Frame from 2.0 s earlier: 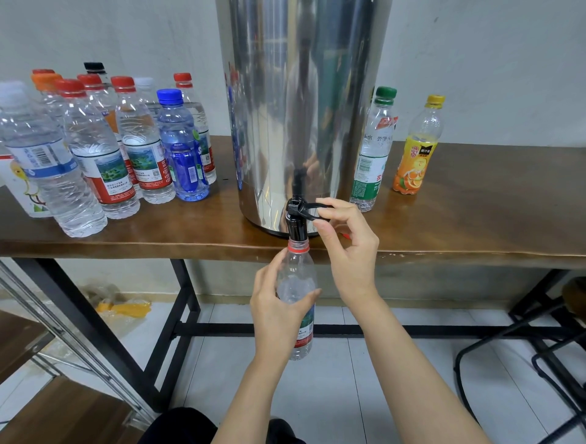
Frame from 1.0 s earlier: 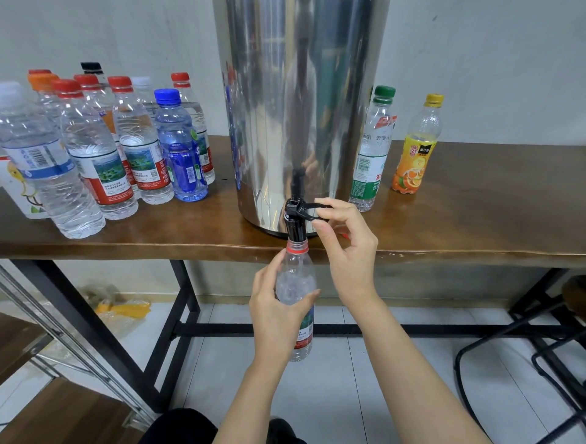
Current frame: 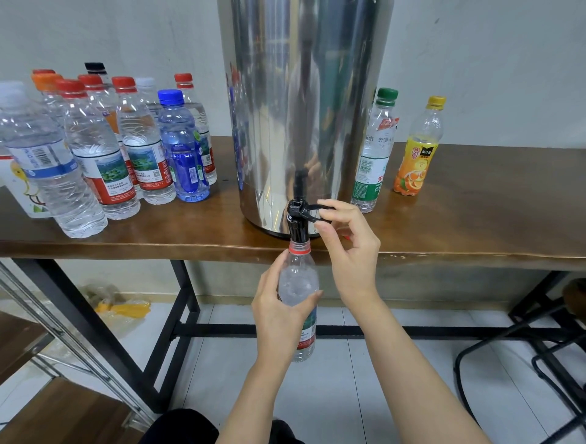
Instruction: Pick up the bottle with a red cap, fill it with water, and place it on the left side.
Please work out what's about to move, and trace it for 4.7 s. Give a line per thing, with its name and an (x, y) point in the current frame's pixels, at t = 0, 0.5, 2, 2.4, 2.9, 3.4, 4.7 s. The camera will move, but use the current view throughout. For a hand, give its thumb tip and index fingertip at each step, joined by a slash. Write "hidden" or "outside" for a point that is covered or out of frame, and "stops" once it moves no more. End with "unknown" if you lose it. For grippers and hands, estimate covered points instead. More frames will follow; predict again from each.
clear water bottle with red and white label: (299, 299) (299, 299) (297, 298) (298, 301) (285, 315) (240, 320) (167, 301)
red bottle cap: (349, 235) (349, 235) (349, 235) (349, 235) (356, 234) (217, 251) (102, 234)
black dispenser tap lever: (316, 212) (316, 212) (292, 190) stops
left hand: (322, 293)/(289, 250) (321, 294)/(288, 250) (320, 293)/(290, 249) (321, 293)/(290, 250) (310, 307)/(280, 262) (271, 304)/(234, 256) (206, 287)/(159, 240)
right hand: (320, 219)/(320, 212) (321, 220)/(319, 211) (319, 186)/(317, 171) (345, 232)/(359, 214) (348, 234)/(351, 218) (255, 236)/(229, 217) (153, 236)/(147, 209)

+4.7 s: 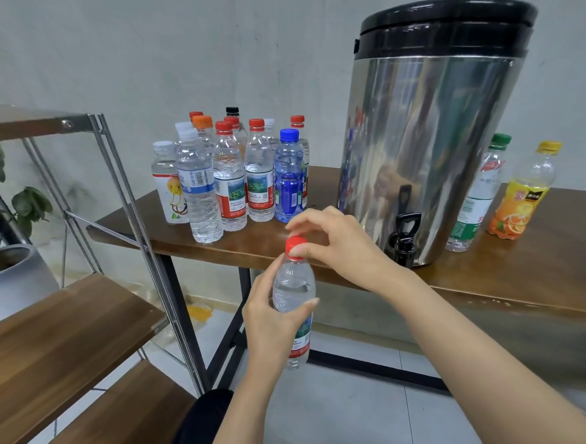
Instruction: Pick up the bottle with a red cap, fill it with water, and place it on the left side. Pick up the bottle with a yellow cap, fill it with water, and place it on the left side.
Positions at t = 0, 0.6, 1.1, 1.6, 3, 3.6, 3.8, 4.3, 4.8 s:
clear water bottle with red and white label: (294, 307) (262, 192) (263, 188) (267, 181) (270, 188) stops
red bottle cap: (296, 245) (256, 133) (260, 134) (266, 128) stops
juice bottle with orange label: (524, 194) (524, 194) (524, 194) (524, 194) (524, 194) (524, 194) (524, 194) (568, 201) (570, 257)
yellow bottle cap: (549, 146) (549, 146) (549, 146) (549, 146) (549, 146) (549, 146) (549, 146) outside outside
left hand: (318, 300)/(286, 254) (283, 180)/(245, 147) (277, 238)/(269, 185) (277, 224)/(274, 175) (521, 270)/(519, 249) (517, 255)/(510, 244) (516, 254)/(509, 244) (516, 252)/(504, 252) (514, 235)/(531, 225)
right hand: (288, 250)/(283, 227) (302, 219)/(302, 205) (296, 239)/(299, 227) (296, 242)/(297, 232) (545, 255)/(562, 227) (522, 204)/(575, 173) (509, 184)/(565, 163) (547, 189)/outside (552, 247)/outside

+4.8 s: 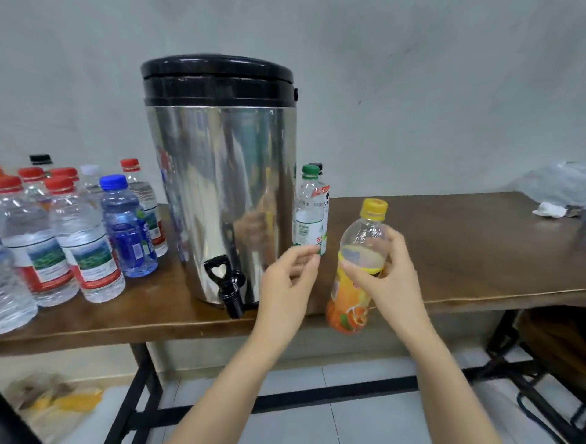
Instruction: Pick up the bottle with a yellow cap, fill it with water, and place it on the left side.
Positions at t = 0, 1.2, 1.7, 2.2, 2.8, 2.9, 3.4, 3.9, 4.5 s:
juice bottle with orange label: (357, 270) (215, 405) (225, 389) (253, 380) (275, 384) (268, 385) (250, 378) (247, 374) (244, 369)
yellow bottle cap: (374, 209) (189, 332) (180, 328) (174, 301) hidden hidden hidden hidden hidden
black dispenser tap lever: (218, 269) (218, 269) (218, 269) (218, 269) (218, 269) (218, 269) (220, 264) (213, 286) (201, 300)
left hand: (315, 259)/(323, 248) (204, 323)/(216, 308) (204, 319)/(196, 307) (186, 297)/(176, 285) (180, 270)/(175, 248) (204, 266)/(199, 240) (227, 272)/(225, 246) (210, 286)/(213, 283) (223, 308)/(211, 304)
right hand: (341, 264)/(372, 224) (177, 400)/(206, 340) (185, 394)/(215, 332) (221, 384)/(249, 329) (248, 373)/(277, 329) (240, 373)/(266, 329) (224, 365)/(251, 323) (221, 362)/(249, 320) (217, 358)/(246, 318)

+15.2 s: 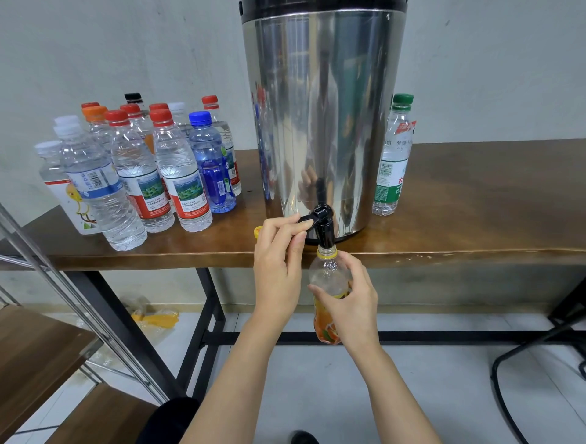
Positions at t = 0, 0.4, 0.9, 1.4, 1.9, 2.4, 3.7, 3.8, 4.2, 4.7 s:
juice bottle with orange label: (329, 296) (329, 298) (328, 297) (329, 297) (330, 297) (329, 295) (305, 304) (297, 303) (275, 303) (251, 292)
yellow bottle cap: (257, 232) (257, 232) (257, 232) hidden hidden hidden (286, 241) (284, 249) (264, 246) (237, 236)
black dispenser tap lever: (307, 219) (306, 219) (307, 219) (307, 222) (307, 222) (317, 210) (317, 196) stops
left hand: (298, 229)/(309, 221) (298, 230)/(310, 221) (302, 230)/(312, 220) (304, 230)/(308, 216) (304, 228)/(310, 212) (315, 203)/(321, 200) (291, 248)/(288, 231) (290, 256)/(289, 236) (267, 249)/(276, 231) (235, 232)/(244, 223)
right hand: (309, 287)/(333, 251) (310, 287)/(334, 253) (309, 287)/(333, 254) (310, 287)/(335, 252) (310, 287)/(336, 253) (309, 287)/(333, 253) (284, 299)/(305, 260) (275, 299)/(295, 258) (254, 298)/(275, 254) (228, 288)/(249, 243)

